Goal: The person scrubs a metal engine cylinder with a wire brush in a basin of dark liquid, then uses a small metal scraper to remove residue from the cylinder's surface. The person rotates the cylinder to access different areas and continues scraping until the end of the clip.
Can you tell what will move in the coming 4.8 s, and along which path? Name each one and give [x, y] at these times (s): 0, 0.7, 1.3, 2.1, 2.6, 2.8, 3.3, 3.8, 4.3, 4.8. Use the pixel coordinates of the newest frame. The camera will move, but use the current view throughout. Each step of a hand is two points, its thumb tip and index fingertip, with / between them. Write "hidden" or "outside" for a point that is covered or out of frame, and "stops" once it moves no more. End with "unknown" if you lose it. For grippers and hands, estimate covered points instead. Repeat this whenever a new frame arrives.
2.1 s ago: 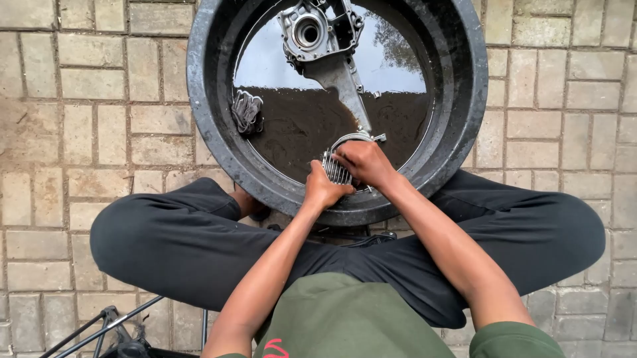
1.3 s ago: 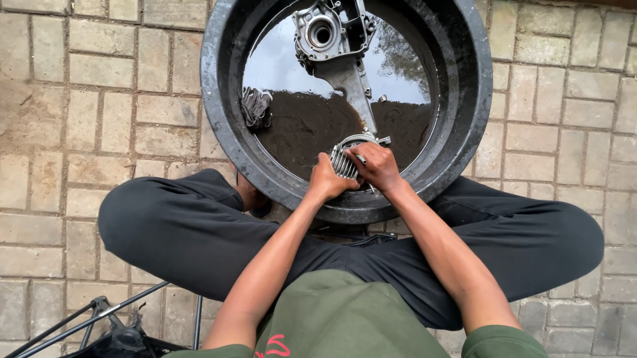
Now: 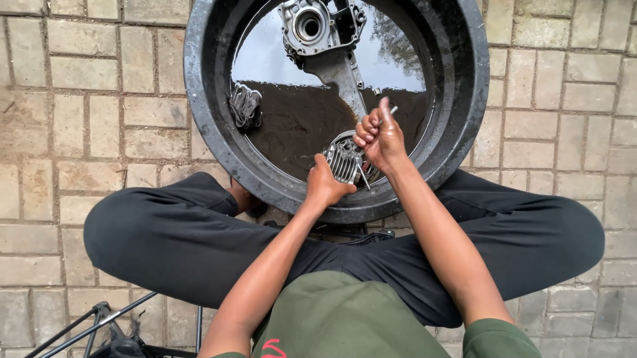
thin metal scraper: [378, 123] [357, 134] [358, 126] [379, 123] [395, 121] [396, 114] [365, 127] [356, 132] [353, 133] [354, 128]
right hand: [388, 97]/[376, 125] [364, 112]/[364, 133] [373, 97]/[366, 120] [398, 98]/[390, 114] [404, 103]/[399, 113] [419, 91]/[404, 104] [372, 102]/[375, 128] [359, 111]/[362, 126] [358, 110]/[358, 128] [362, 99]/[358, 123]

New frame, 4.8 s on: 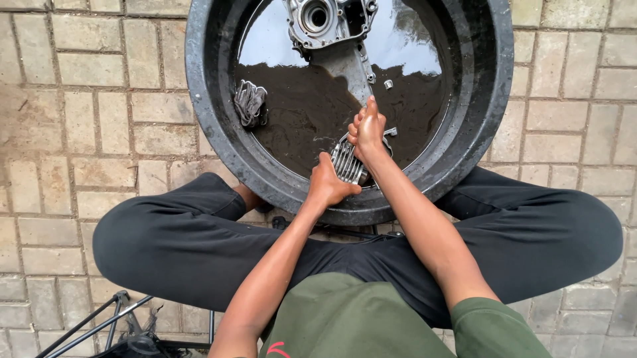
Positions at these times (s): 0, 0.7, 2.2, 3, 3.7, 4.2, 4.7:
thin metal scraper: [363, 125] hidden [365, 161] [364, 169] [382, 147] [373, 145] [375, 140]
right hand: [373, 95]/[368, 121] [356, 134]/[364, 156] [356, 160]/[358, 167] [354, 162]/[360, 172] [376, 141]/[368, 154] [361, 144]/[356, 161] [365, 137]/[359, 152]

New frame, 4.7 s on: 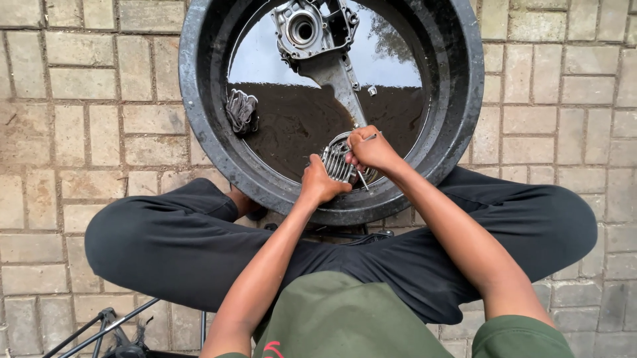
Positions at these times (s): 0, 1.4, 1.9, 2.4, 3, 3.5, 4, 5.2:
thin metal scraper: [362, 141] [365, 147] [382, 136] [390, 130] [358, 136] [346, 126] [361, 121] [345, 122]
right hand: [352, 139]/[347, 153] [359, 144]/[352, 157] [374, 127]/[376, 128] [380, 117]/[378, 132] [346, 121]/[344, 141] [341, 102]/[338, 116] [373, 89]/[365, 118] [353, 101]/[348, 118]

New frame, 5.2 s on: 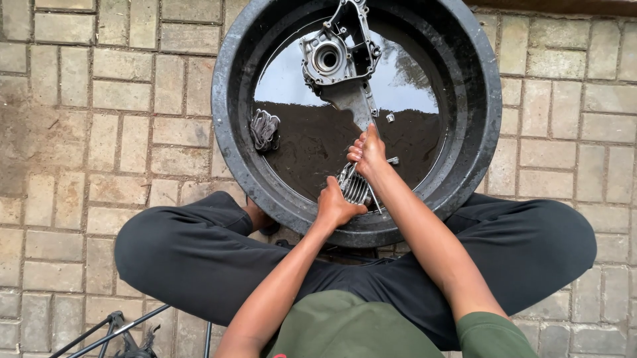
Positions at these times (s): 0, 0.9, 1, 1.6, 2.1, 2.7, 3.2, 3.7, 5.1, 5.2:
thin metal scraper: [363, 145] [355, 143] [353, 153] hidden hidden hidden [360, 158] [362, 157] [369, 135] [370, 142]
right hand: [372, 126]/[367, 141] [361, 113]/[352, 143] [357, 124]/[349, 154] [359, 163]/[370, 174] [359, 176]/[363, 180] [350, 189]/[353, 185] [353, 158]/[353, 158] [355, 158]/[354, 161] [363, 130]/[364, 138] [363, 140]/[364, 146]

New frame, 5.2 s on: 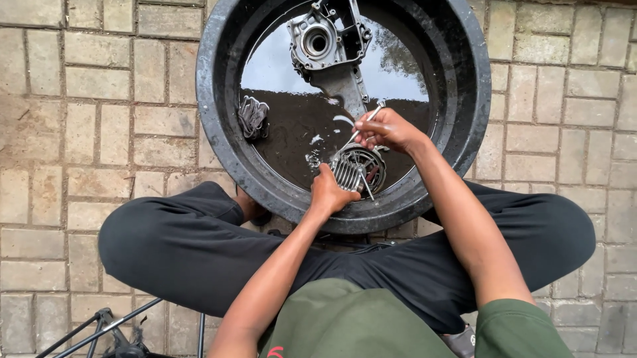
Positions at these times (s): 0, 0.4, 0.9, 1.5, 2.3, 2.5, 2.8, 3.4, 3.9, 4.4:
thin metal scraper: [362, 126] [355, 145] [349, 142] [369, 133] [346, 148] [347, 148] [345, 148] [349, 139] [375, 138] [374, 129]
right hand: [355, 125]/[356, 131] [352, 142]/[352, 144] [343, 136]/[343, 138] [366, 122]/[366, 124] [362, 155]/[369, 149] [360, 157]/[364, 153] [357, 148]/[355, 144] [356, 149]/[360, 145] [367, 140]/[373, 139] [368, 141]/[374, 142]

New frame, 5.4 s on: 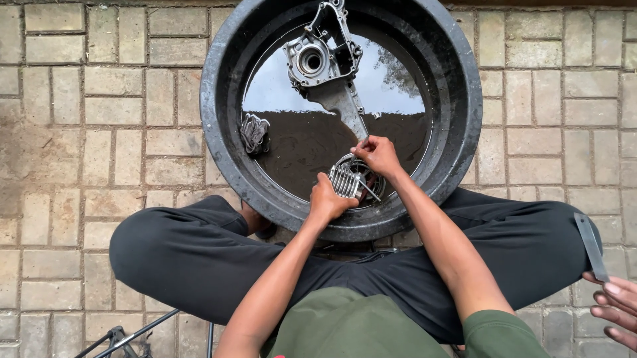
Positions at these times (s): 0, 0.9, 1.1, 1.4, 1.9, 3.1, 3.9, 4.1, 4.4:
thin metal scraper: [363, 146] [351, 153] [355, 153] [363, 146] [367, 123] [367, 161] [361, 163] [368, 150] [370, 148]
right hand: [353, 151]/[356, 150] [350, 155]/[352, 155] [353, 152]/[353, 148] [357, 138]/[356, 138] [355, 123]/[361, 125] [360, 161]/[361, 164] [355, 159]/[350, 159] [361, 146]/[359, 144] [360, 143]/[356, 144]

